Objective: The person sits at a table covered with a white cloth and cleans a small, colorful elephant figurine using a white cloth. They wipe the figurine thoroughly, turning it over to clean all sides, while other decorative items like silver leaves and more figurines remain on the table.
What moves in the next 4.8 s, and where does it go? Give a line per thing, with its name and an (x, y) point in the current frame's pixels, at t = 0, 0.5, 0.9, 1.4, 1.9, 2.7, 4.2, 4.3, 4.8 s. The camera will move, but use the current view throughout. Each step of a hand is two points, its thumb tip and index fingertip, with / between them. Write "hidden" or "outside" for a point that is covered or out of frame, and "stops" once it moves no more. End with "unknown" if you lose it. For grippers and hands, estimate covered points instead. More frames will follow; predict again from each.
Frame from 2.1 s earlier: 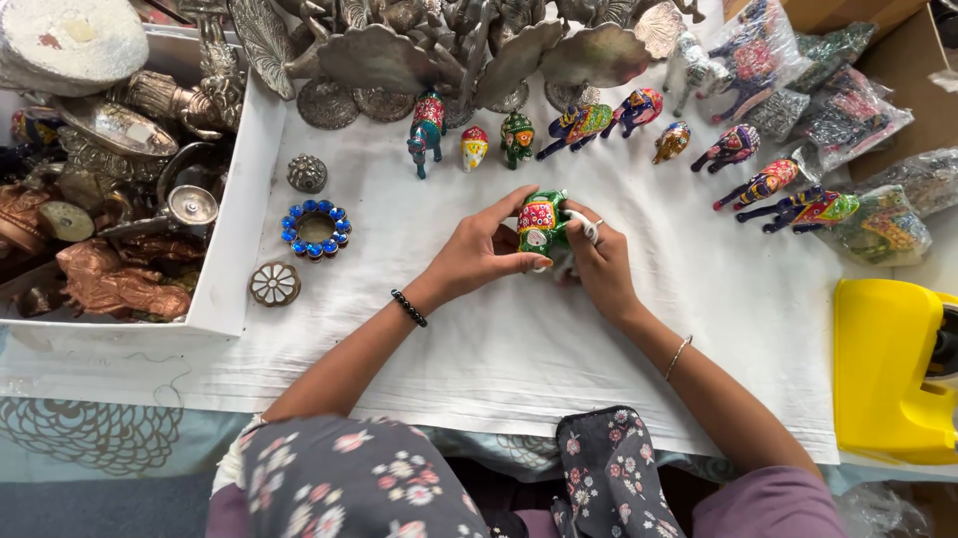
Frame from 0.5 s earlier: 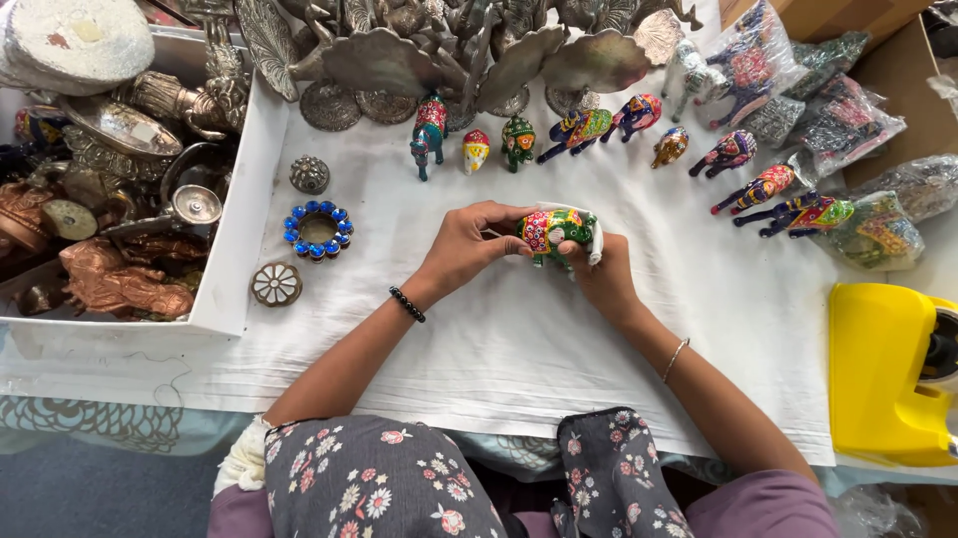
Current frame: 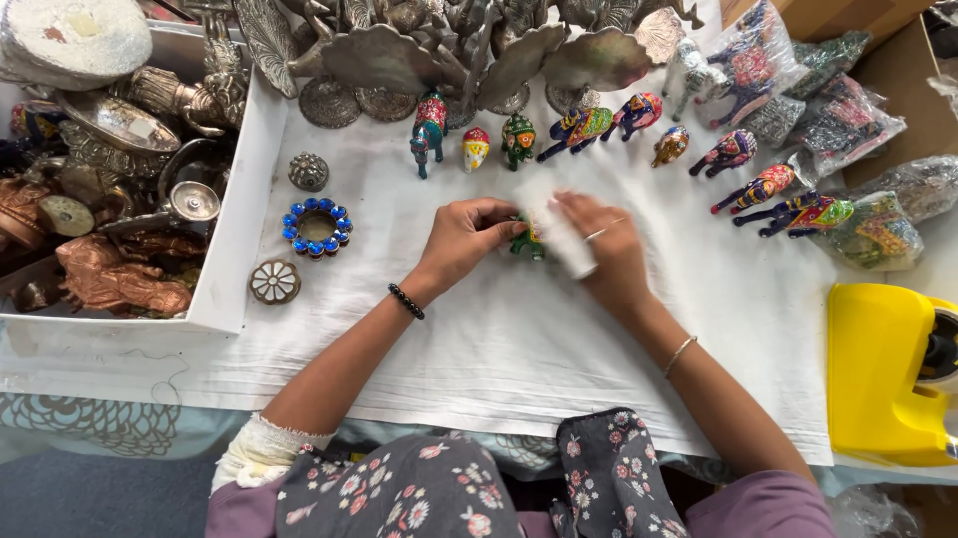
green painted elephant figurine: (530, 236) (531, 238) (553, 217) (562, 215) (546, 217) (539, 231) (520, 219) (506, 217) (509, 224)
small white wiping cloth: (558, 233) (543, 230) (580, 254) (610, 233) (610, 229) (568, 206) (541, 198) stops
left hand: (520, 225)/(524, 209) (507, 228)/(514, 211) (548, 267)/(536, 191) (532, 251)/(533, 193) (528, 252)/(528, 195) (530, 254)/(526, 177) (515, 232)/(514, 193) (509, 231)/(503, 195) (507, 237)/(515, 179)
right hand: (569, 235)/(576, 197) (532, 269)/(534, 200) (592, 215)/(569, 202) (596, 215)/(594, 197) (597, 218)/(590, 203) (566, 250)/(553, 215) (544, 249)/(545, 199) (527, 262)/(522, 211) (538, 254)/(527, 215)

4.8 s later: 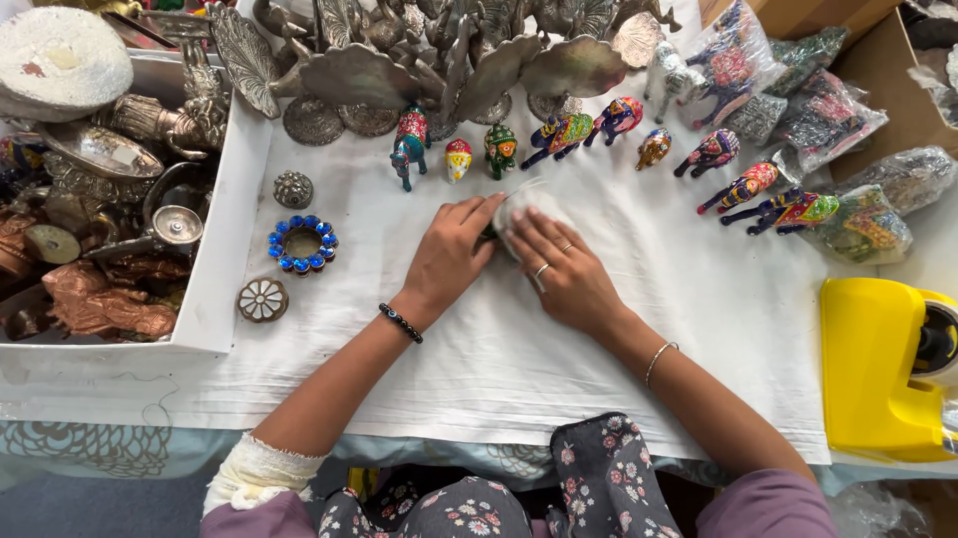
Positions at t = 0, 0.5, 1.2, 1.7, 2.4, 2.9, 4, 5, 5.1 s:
green painted elephant figurine: (497, 233) (519, 245) (527, 245) (533, 251) (529, 243) stops
small white wiping cloth: (524, 212) (531, 232) (565, 237) (576, 234) (522, 241) (555, 235) (551, 248) (554, 232) (557, 234)
left hand: (496, 246)/(500, 189) (507, 237)/(492, 240) (511, 240)/(504, 241) (506, 237)/(490, 247) (505, 238)/(489, 237) (504, 227)/(486, 244) (515, 246)/(499, 250) stops
right hand: (526, 261)/(514, 223) (529, 261)/(528, 214) (535, 261)/(551, 195) (574, 238)/(569, 206) (556, 259)/(521, 235) (548, 249)/(560, 193) (534, 264)/(529, 216) (546, 242)/(544, 211) (534, 256)/(535, 218)

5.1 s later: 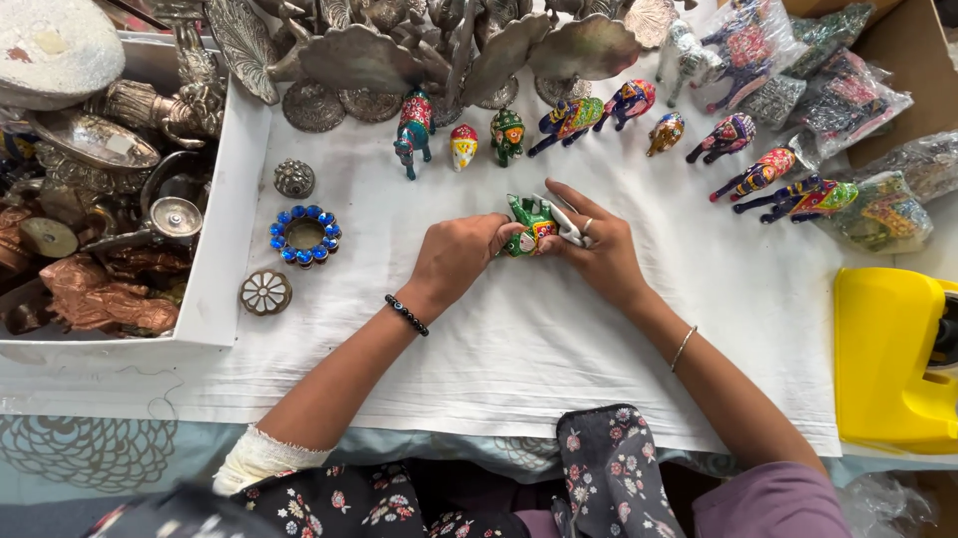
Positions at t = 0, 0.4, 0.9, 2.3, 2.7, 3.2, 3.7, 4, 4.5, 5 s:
green painted elephant figurine: (531, 229) (532, 231) (542, 232) (526, 226) (519, 220) (528, 212) (525, 209) (527, 206) (524, 209) (524, 223)
small white wiping cloth: (564, 223) (596, 227) (581, 210) (559, 215) (551, 202) (578, 207) (558, 212) (542, 211) (556, 213) (560, 219)
left hand: (521, 231)/(503, 235) (521, 236)/(506, 235) (528, 254)/(514, 230) (523, 251)/(514, 227) (521, 246)/(508, 222) (520, 240)/(505, 211) (514, 232)/(507, 214) (510, 230)/(507, 207) (514, 248)/(508, 203) (522, 240)/(490, 240)
right hand: (540, 246)/(541, 206) (562, 226)/(584, 173) (594, 215)/(572, 192) (543, 248)/(548, 245) (535, 257)/(520, 208) (565, 222)/(576, 193) (567, 232)/(551, 202) (544, 243)/(530, 217) (560, 226)/(549, 196) (561, 229)/(548, 204)

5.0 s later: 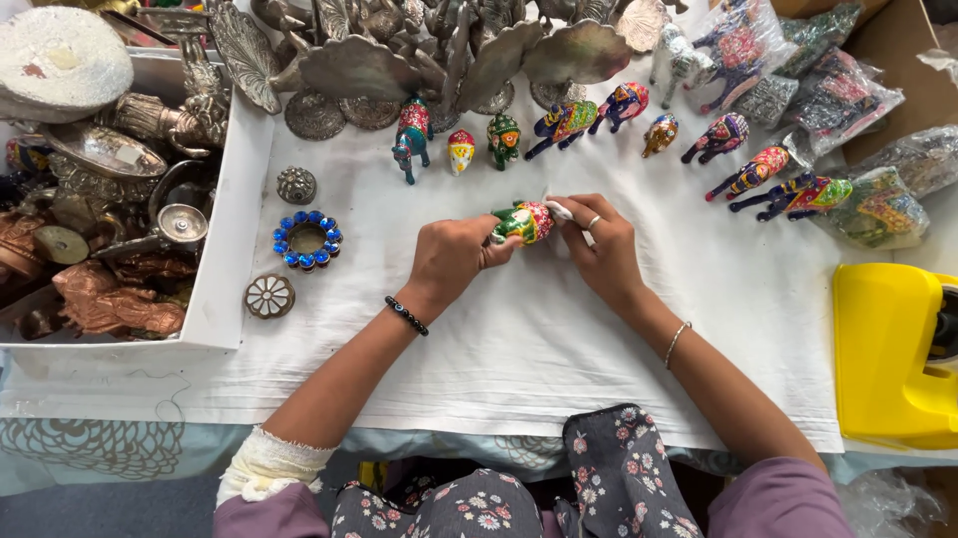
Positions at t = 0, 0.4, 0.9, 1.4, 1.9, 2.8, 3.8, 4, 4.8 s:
small white wiping cloth: (558, 220) (536, 215) (546, 211) (540, 211) (551, 215) (540, 211) (537, 221) stops
left hand: (521, 241)/(489, 242) (503, 217)/(484, 245) (512, 226)/(480, 254) (517, 232)/(484, 255) (518, 234)/(483, 257) (512, 230)/(483, 255) (499, 217)/(478, 246) stops
right hand: (560, 229)/(546, 205) (529, 263)/(515, 244) (557, 226)/(553, 208) (531, 247)/(526, 224) (558, 212)/(549, 207) (545, 225)/(538, 206) (529, 255)/(521, 249) (547, 239)/(545, 227) (541, 249)/(534, 242)

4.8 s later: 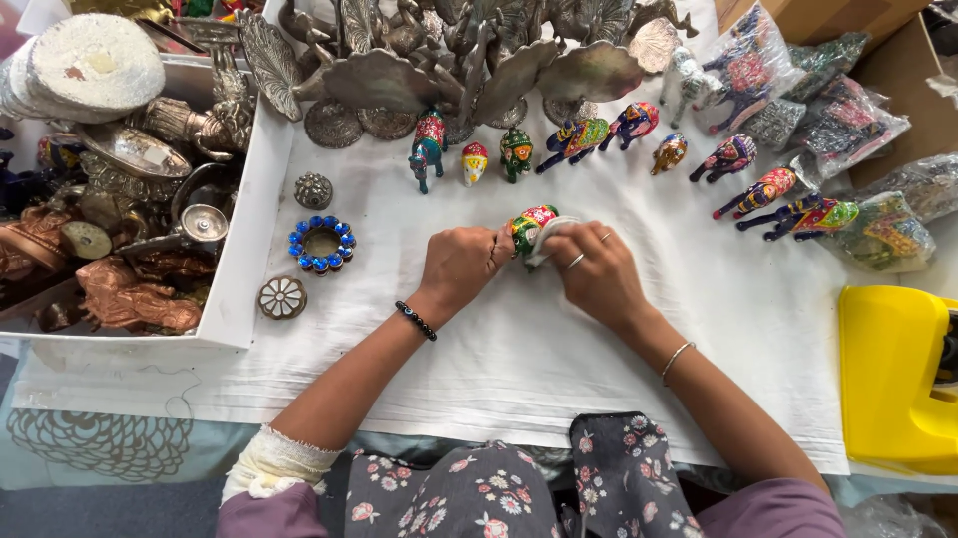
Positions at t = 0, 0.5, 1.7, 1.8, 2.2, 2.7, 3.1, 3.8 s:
green painted elephant figurine: (531, 233) (532, 233) (533, 241) (528, 237) (538, 255) (549, 252) (532, 256) (532, 254)
small white wiping cloth: (549, 238) (559, 234) (556, 243) (546, 242) (556, 238) (644, 218) (548, 238) (551, 239)
left hand: (511, 229)/(490, 254) (511, 228)/(487, 257) (520, 236)/(498, 258) (521, 237)/(499, 258) (532, 258)/(501, 271) (531, 255)/(498, 269) (533, 255)/(501, 266) (532, 247)/(498, 261)
right hand: (551, 261)/(545, 253) (562, 244)/(561, 236) (562, 227)/(567, 222) (551, 238)/(558, 229) (577, 207)/(566, 225) (622, 198)/(639, 190) (546, 279)/(560, 256) (568, 275)/(567, 271)

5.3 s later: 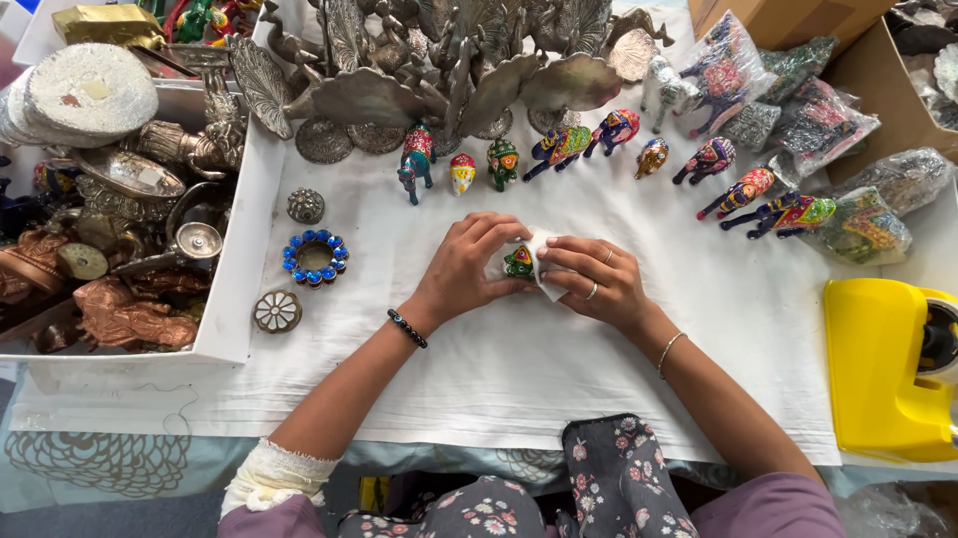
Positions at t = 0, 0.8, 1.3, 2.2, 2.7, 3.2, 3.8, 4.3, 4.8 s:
left hand: (529, 285)/(526, 234) (529, 287)/(526, 236) (520, 280)/(529, 237) (518, 279)/(526, 238) (516, 273)/(518, 241) (516, 271)/(514, 240) (523, 278)/(524, 219) (529, 287)/(530, 227) (516, 265)/(523, 216)
right hand: (551, 281)/(550, 276) (548, 284)/(551, 282) (542, 290)/(543, 281) (528, 294)/(536, 264) (537, 276)/(539, 229) (536, 276)/(538, 227) (534, 284)/(534, 226) (535, 281)/(534, 223) (541, 250)/(530, 222)

